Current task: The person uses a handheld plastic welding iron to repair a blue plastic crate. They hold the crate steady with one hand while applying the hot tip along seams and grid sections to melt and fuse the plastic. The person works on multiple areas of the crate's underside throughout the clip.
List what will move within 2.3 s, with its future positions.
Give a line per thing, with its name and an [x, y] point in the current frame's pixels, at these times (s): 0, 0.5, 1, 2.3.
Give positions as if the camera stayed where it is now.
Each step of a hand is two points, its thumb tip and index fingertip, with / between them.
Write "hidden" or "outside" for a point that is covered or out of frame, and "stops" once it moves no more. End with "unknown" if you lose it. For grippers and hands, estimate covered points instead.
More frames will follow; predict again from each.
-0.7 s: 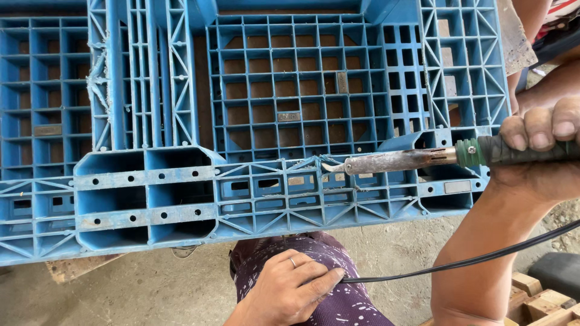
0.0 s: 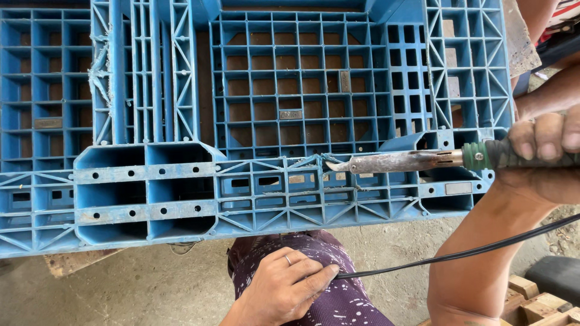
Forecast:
right hand: outside/[578, 156] outside outside/[575, 135] outside/[579, 154]

